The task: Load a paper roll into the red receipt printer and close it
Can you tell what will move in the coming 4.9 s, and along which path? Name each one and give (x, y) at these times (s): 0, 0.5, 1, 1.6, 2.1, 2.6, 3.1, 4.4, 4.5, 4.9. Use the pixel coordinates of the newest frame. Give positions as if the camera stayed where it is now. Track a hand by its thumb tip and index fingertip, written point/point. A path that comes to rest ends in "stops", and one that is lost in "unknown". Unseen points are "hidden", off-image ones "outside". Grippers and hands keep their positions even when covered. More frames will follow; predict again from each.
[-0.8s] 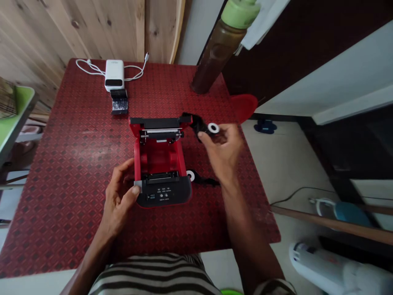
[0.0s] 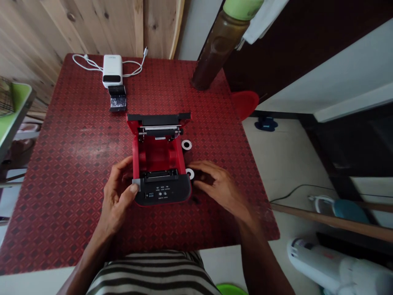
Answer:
black paper roll with white end: (190, 175) (206, 178) (151, 158) (151, 161) (152, 163) hidden hidden hidden (155, 160) (155, 160)
left hand: (137, 181)/(136, 157) (137, 181)/(135, 158) (137, 182)/(135, 159) (138, 181)/(135, 159) (123, 158)/(121, 134) (142, 161)/(132, 151) (144, 167)/(137, 148) (140, 178)/(136, 157) (140, 178)/(137, 157) (139, 181)/(134, 158)
right hand: (195, 179)/(184, 171) (199, 183)/(193, 168) (158, 155)/(154, 164) (164, 167)/(151, 173) (166, 171)/(164, 181) (174, 186)/(165, 185) (168, 184)/(163, 183) (173, 199)/(188, 175) (173, 199)/(187, 175) (196, 170)/(188, 157)

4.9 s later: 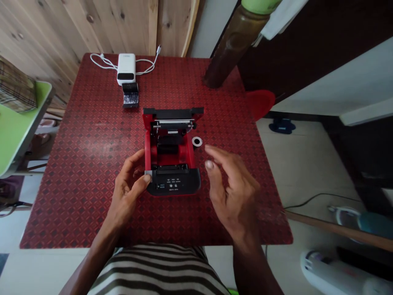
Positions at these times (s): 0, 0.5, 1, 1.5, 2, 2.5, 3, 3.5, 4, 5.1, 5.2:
black paper roll with white end: (197, 143) (197, 143) (197, 143) (197, 143) (197, 143) (197, 143) (199, 145) (278, 159) (167, 152) (164, 151) (164, 149)
black paper roll with white end: (168, 149) (163, 150) (163, 151) (164, 150) (250, 160) (203, 171) stops
right hand: (208, 164)/(200, 151) (170, 154)/(166, 158) (166, 148)/(161, 154) (164, 147)/(156, 150) (227, 170)/(235, 155) (200, 181)/(192, 164) (192, 150)/(192, 141) (241, 166)/(254, 143) (176, 153)/(170, 155) (181, 159)/(157, 159) (178, 164)/(161, 167)

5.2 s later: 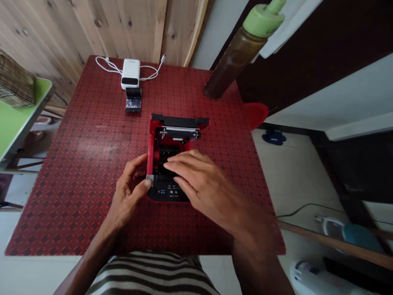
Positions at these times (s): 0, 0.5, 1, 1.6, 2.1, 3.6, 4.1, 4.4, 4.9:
black paper roll with white end: (167, 156) (172, 160) hidden hidden hidden (165, 156) (165, 152) (188, 160) (222, 138)
left hand: (152, 177)/(150, 156) (149, 128)/(154, 115) (159, 162)/(151, 144) (155, 164)/(151, 148) (152, 175)/(150, 152) stops
right hand: (180, 171)/(163, 173) (182, 180)/(174, 181) (181, 183)/(172, 183) (182, 186)/(178, 175) (181, 200)/(207, 178) (169, 154)/(164, 157) (171, 153)/(165, 151) (189, 160)/(184, 158) (209, 141)/(216, 140)

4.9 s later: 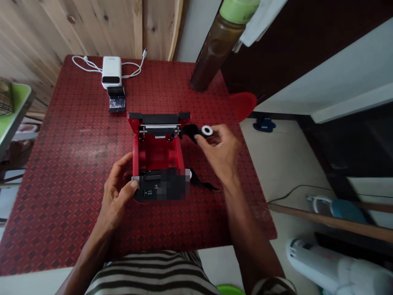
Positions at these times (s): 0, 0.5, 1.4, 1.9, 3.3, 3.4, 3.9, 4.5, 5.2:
black paper roll with white end: (206, 133) (185, 154) (185, 150) stops
black paper roll with white end: (189, 175) (189, 175) (196, 172) (157, 158) (153, 160) (151, 159) (156, 159) hidden hidden
left hand: (137, 177)/(134, 153) (136, 177)/(134, 155) (136, 177)/(134, 154) (138, 178)/(136, 155) (139, 176)/(136, 155) (138, 176)/(136, 155) (127, 122)/(136, 118) (143, 167)/(137, 145) (138, 174)/(135, 152)
right hand: (195, 137)/(202, 134) (181, 158)/(178, 151) (194, 177)/(188, 168) (167, 162)/(157, 160) (160, 166)/(159, 175) (162, 164)/(161, 173) (169, 178)/(161, 183) (172, 183)/(164, 184) (179, 190)/(184, 170)

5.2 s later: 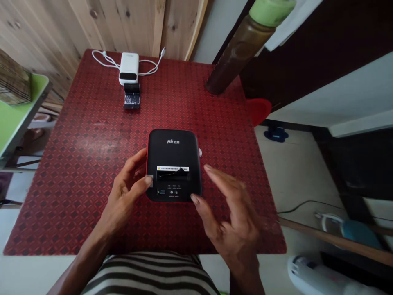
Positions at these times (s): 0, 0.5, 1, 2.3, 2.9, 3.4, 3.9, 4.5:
black paper roll with white end: hidden hidden hidden (164, 157) (196, 158) (203, 184) stops
right hand: (193, 192)/(202, 173) (181, 196)/(195, 177) (181, 196)/(194, 177) (172, 157)/(165, 156) (196, 163)/(197, 156) (198, 187)/(196, 181) (204, 194)/(194, 177) (193, 160)/(192, 149)

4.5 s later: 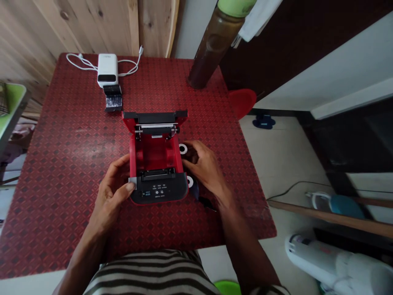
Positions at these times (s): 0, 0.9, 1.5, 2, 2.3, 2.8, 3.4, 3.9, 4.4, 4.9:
black paper roll with white end: (184, 151) (202, 163) (156, 155) (152, 157) (151, 157) (149, 159) (153, 159) hidden hidden hidden
left hand: (133, 179)/(131, 156) (133, 179)/(132, 156) (135, 180)/(133, 156) (134, 181)/(132, 157) (134, 180)/(133, 156) (133, 180)/(132, 157) (127, 123)/(136, 117) (137, 165)/(132, 144) (139, 166)/(134, 145) (134, 179)/(131, 154)
right hand: (180, 157)/(178, 147) (192, 171)/(190, 163) (157, 159)/(154, 152) (158, 156)/(153, 158) (156, 151)/(154, 161) (160, 165)/(147, 170) (173, 175)/(162, 184) (175, 179)/(162, 182) (171, 181)/(161, 181) (172, 199)/(190, 171)

